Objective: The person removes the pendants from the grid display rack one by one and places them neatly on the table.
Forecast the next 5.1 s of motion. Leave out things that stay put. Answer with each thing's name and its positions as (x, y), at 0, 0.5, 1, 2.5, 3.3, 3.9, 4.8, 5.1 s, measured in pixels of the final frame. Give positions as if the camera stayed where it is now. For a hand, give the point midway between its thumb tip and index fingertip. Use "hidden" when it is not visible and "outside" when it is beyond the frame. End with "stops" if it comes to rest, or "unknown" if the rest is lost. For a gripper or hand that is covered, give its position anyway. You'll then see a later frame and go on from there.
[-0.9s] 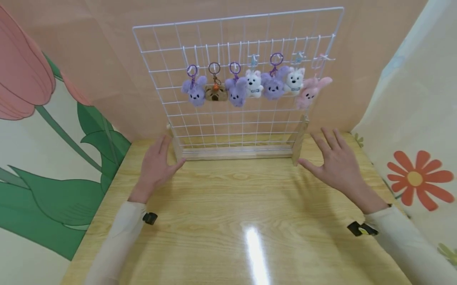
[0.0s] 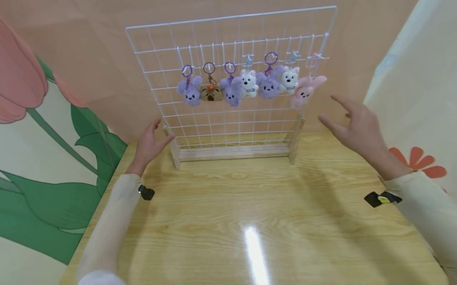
pink plush bunny pendant: (304, 92) (304, 92) (304, 92) (310, 89) (315, 91) (317, 106) (313, 144) (312, 156)
right hand: (335, 105) (337, 78) (329, 64) (330, 57) (338, 55) (339, 72) (334, 121) (333, 135)

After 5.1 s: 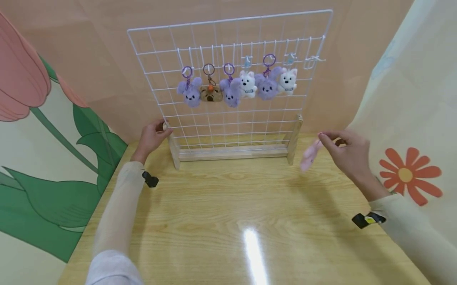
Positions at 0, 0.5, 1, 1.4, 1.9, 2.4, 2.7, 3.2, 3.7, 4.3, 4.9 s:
pink plush bunny pendant: (310, 156) (311, 173) (311, 186) (308, 191) (303, 189) (297, 189) (294, 189) stops
right hand: (330, 135) (331, 155) (331, 170) (326, 176) (315, 169) (304, 168) (299, 170) (295, 173) (294, 173) (300, 160) (309, 126)

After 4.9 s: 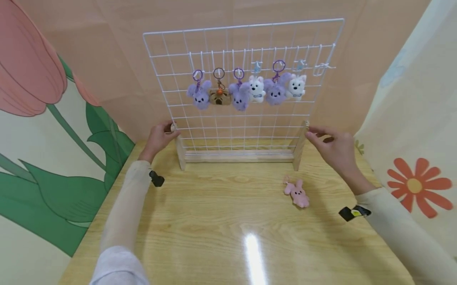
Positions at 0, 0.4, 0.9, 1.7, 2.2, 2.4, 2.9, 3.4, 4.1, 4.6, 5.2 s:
white plush dog pendant: (297, 86) (297, 86) (297, 86) (295, 86) (295, 87) (295, 87) (297, 88) (298, 91) (293, 115) (285, 142) (279, 165)
right hand: (316, 131) (318, 106) (313, 80) (307, 68) (307, 68) (309, 68) (313, 68) (315, 71) (308, 98) (299, 128) (293, 155)

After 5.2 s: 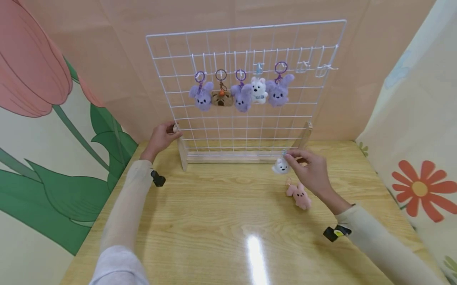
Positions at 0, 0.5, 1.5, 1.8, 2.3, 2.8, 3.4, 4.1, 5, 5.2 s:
white plush dog pendant: (281, 166) (280, 182) (279, 205) (278, 202) (277, 197) stops
right hand: (295, 156) (294, 173) (290, 197) (289, 193) (287, 186) (285, 184) (286, 183) (294, 147) (301, 93) (301, 82)

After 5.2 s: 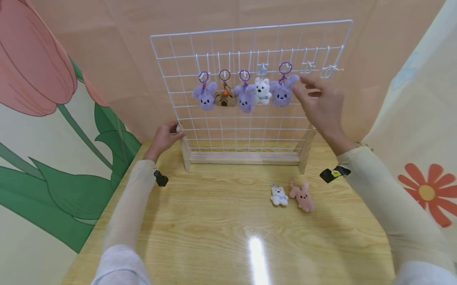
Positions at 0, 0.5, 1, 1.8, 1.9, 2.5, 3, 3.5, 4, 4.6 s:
purple plush bunny pendant: (282, 93) (282, 93) (280, 93) (282, 94) (282, 94) (286, 98) (285, 105) (274, 123) (266, 142) (259, 161)
right hand: (305, 83) (299, 72) (298, 70) (301, 71) (301, 71) (306, 73) (305, 80) (292, 101) (283, 123) (275, 147)

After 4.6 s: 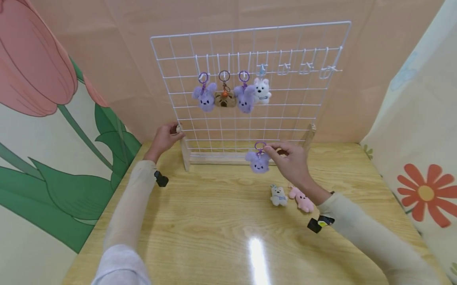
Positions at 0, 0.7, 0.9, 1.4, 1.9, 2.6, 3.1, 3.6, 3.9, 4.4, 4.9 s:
purple plush bunny pendant: (258, 162) (256, 181) (256, 186) (256, 198) (258, 205) (257, 200) stops
right hand: (274, 148) (270, 169) (269, 174) (270, 188) (272, 194) (270, 186) (270, 186) (271, 186) (269, 187) (270, 179) (274, 151)

